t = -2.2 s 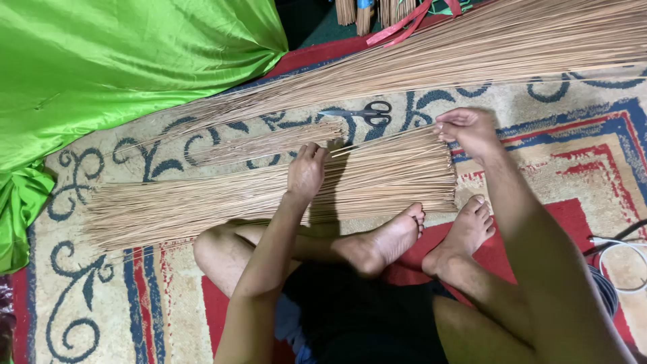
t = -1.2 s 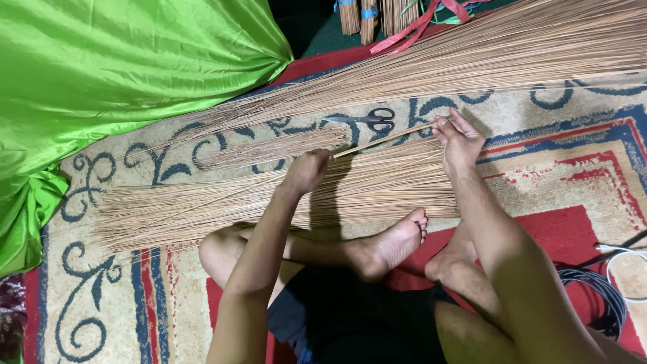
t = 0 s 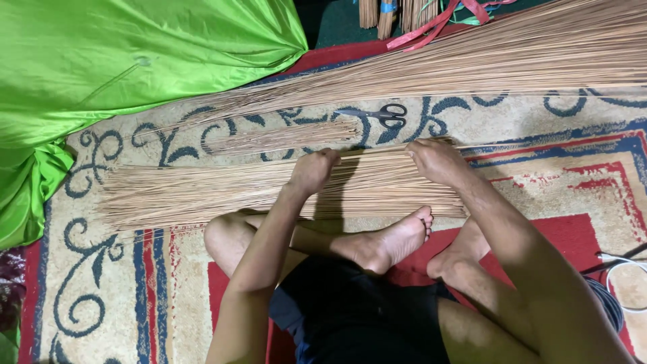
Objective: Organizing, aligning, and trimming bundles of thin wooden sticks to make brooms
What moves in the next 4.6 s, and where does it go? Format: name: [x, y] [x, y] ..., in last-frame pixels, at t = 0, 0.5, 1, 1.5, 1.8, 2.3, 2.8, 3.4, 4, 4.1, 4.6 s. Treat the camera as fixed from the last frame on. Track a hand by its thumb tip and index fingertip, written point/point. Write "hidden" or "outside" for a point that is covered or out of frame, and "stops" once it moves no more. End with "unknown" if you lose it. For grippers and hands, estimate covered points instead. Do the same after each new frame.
small bunch of long thin sticks: [339, 156] [371, 154] [407, 157] [438, 152] [468, 164] [483, 158] [497, 156] [500, 176] [486, 175] [486, 176] [472, 172]
left hand: [331, 165]/[336, 162] [342, 165]/[345, 163] [351, 171]/[356, 169] [332, 171]/[339, 165] [349, 173]/[355, 168] [350, 178]/[357, 174] [340, 177]/[345, 173] [323, 180]/[334, 170] [336, 159]/[336, 150] [335, 152]/[334, 140] [329, 156]/[330, 149]
right hand: [414, 158]/[408, 153] [392, 159]/[390, 157] [374, 168]/[371, 166] [401, 164]/[395, 162] [380, 170]/[374, 167] [380, 172]/[374, 171] [396, 164]/[394, 167] [372, 174]/[368, 174] [356, 157]/[355, 162] [356, 153]/[354, 160] [393, 120]/[399, 124]

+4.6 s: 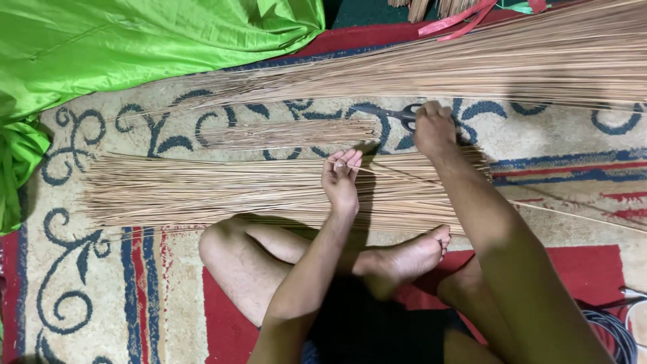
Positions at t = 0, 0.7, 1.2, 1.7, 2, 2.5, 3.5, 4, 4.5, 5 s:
black-handled scissors: [396, 114] [391, 125] [352, 136] [349, 130] [351, 131] [354, 135] [347, 144] [401, 109] [413, 113] [413, 113]
small bunch of long thin sticks: [500, 199] [471, 195] [466, 202] [460, 199] [461, 200] [459, 200] [450, 201] [462, 193] [483, 194] [498, 190]
left hand: [338, 162]/[340, 154] [331, 148]/[334, 138] [337, 150]/[341, 146] [340, 149]/[343, 137] [341, 149]/[344, 137] [343, 154]/[346, 145] [346, 156]/[348, 150] [336, 155]/[338, 148] [316, 153]/[318, 146] [281, 159]/[303, 162]
right hand: [414, 124]/[420, 129] [401, 157]/[416, 134] [361, 150]/[377, 135] [359, 143]/[367, 123] [358, 145]/[369, 125] [363, 141]/[371, 124] [358, 136]/[360, 129] [420, 126]/[428, 119] [373, 162]/[371, 165] [390, 170]/[386, 168]

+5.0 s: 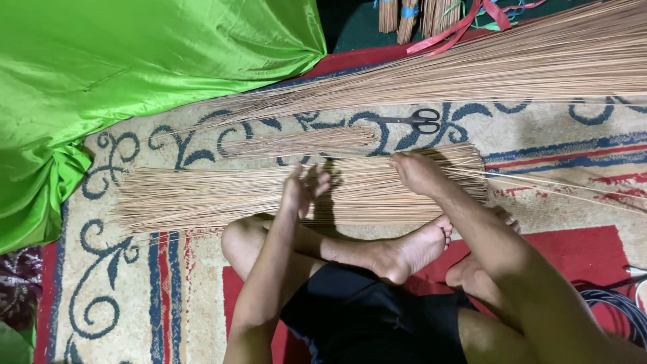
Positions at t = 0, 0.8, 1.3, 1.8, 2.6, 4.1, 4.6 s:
small bunch of long thin sticks: [495, 176] [478, 172] [414, 170] [353, 175] hidden hidden hidden
left hand: [297, 163]/[317, 166] [327, 181]/[331, 176] [348, 187]/[353, 184] [360, 187]/[364, 179] [347, 183]/[351, 180] [340, 176]/[339, 170] [307, 141]/[302, 138]
right hand: [395, 167]/[392, 167] [431, 178]/[427, 174] [416, 181]/[411, 177] [400, 182]/[395, 177] [430, 173]/[430, 170] [422, 168]/[423, 159] [367, 151]/[367, 143]

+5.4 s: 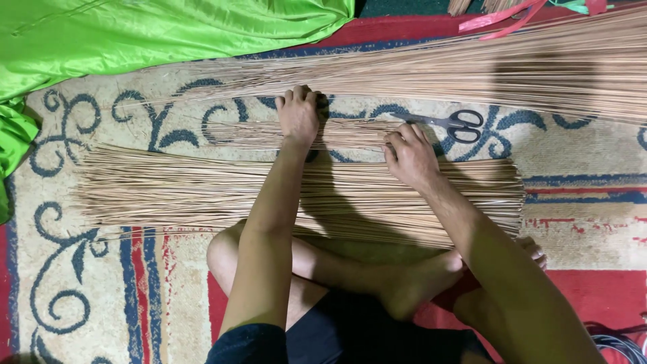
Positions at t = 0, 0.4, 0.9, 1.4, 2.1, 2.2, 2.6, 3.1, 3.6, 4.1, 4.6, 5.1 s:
single thin stick: hidden hidden [452, 146] [487, 174] [509, 193] [511, 195] [494, 201] [394, 180] hidden hidden hidden hidden
left hand: [312, 105]/[312, 101] [311, 117]/[310, 105] [331, 193]/[328, 186] [337, 204]/[341, 195] [319, 184]/[318, 181] [334, 186]/[335, 180] [364, 189]/[368, 181] [349, 193]/[348, 188] [342, 192]/[342, 189] [400, 194]/[401, 194] [424, 186]/[422, 188] [426, 187]/[424, 183]
right hand: [386, 148]/[387, 141] [390, 151]/[391, 143] [364, 181]/[369, 178] [407, 182]/[409, 179] [455, 183]/[457, 178] [445, 183]/[447, 178] [412, 191]/[416, 189] [432, 188]/[435, 185] [451, 188]/[452, 182] [421, 197]/[420, 192] [507, 191]/[505, 185] [506, 197]/[503, 189]

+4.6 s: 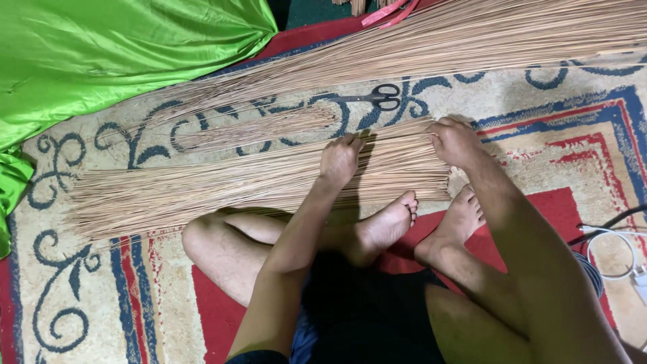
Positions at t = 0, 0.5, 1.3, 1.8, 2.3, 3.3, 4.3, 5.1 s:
small bunch of long thin sticks: hidden hidden [277, 166] [250, 165] [234, 172] [234, 179] [267, 164] [355, 153]
left hand: [360, 147]/[360, 149] [365, 149]/[363, 147] [361, 153]/[359, 153] [337, 141]/[339, 137] [338, 138]/[341, 138] [338, 141]/[341, 143] [323, 161]/[325, 158] [338, 167]/[339, 162]
right hand: [431, 137]/[429, 134] [432, 144]/[428, 138] [441, 141]/[436, 140] [430, 109]/[433, 101] [426, 110]/[431, 98] [424, 110]/[433, 99] [394, 150]/[388, 147] [367, 163]/[362, 157]

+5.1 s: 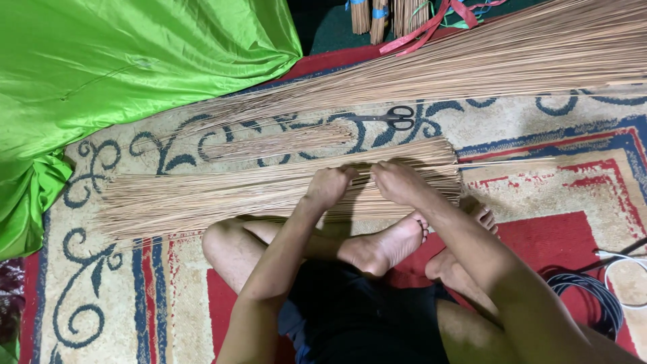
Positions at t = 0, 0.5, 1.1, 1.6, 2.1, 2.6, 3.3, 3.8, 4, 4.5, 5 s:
black-handled scissors: [385, 118] [385, 118] [385, 118] [385, 118] [385, 118] [385, 118] [385, 118] [397, 123] [405, 125] [348, 142] [341, 140]
small bunch of long thin sticks: [366, 172] [408, 158] [458, 157] [475, 165] [487, 170] [494, 167] [481, 164] [474, 167] [466, 167] [450, 176] [437, 176]
left hand: [349, 185]/[351, 180] [327, 183]/[327, 177] [335, 183]/[334, 178] [351, 185]/[356, 179] [339, 186]/[342, 180] [348, 183]/[346, 179] [337, 168]/[338, 159] [338, 168]/[337, 159] [340, 164]/[339, 158] [342, 159]/[344, 153] [344, 159]/[345, 151]
right hand: [378, 181]/[372, 176] [418, 168]/[417, 162] [410, 171]/[399, 159] [371, 183]/[368, 178] [397, 181]/[391, 180] [370, 173]/[365, 176] [406, 136]/[408, 122] [415, 140]/[419, 133] [421, 144]/[428, 134] [365, 159]/[380, 148] [358, 152]/[367, 136]

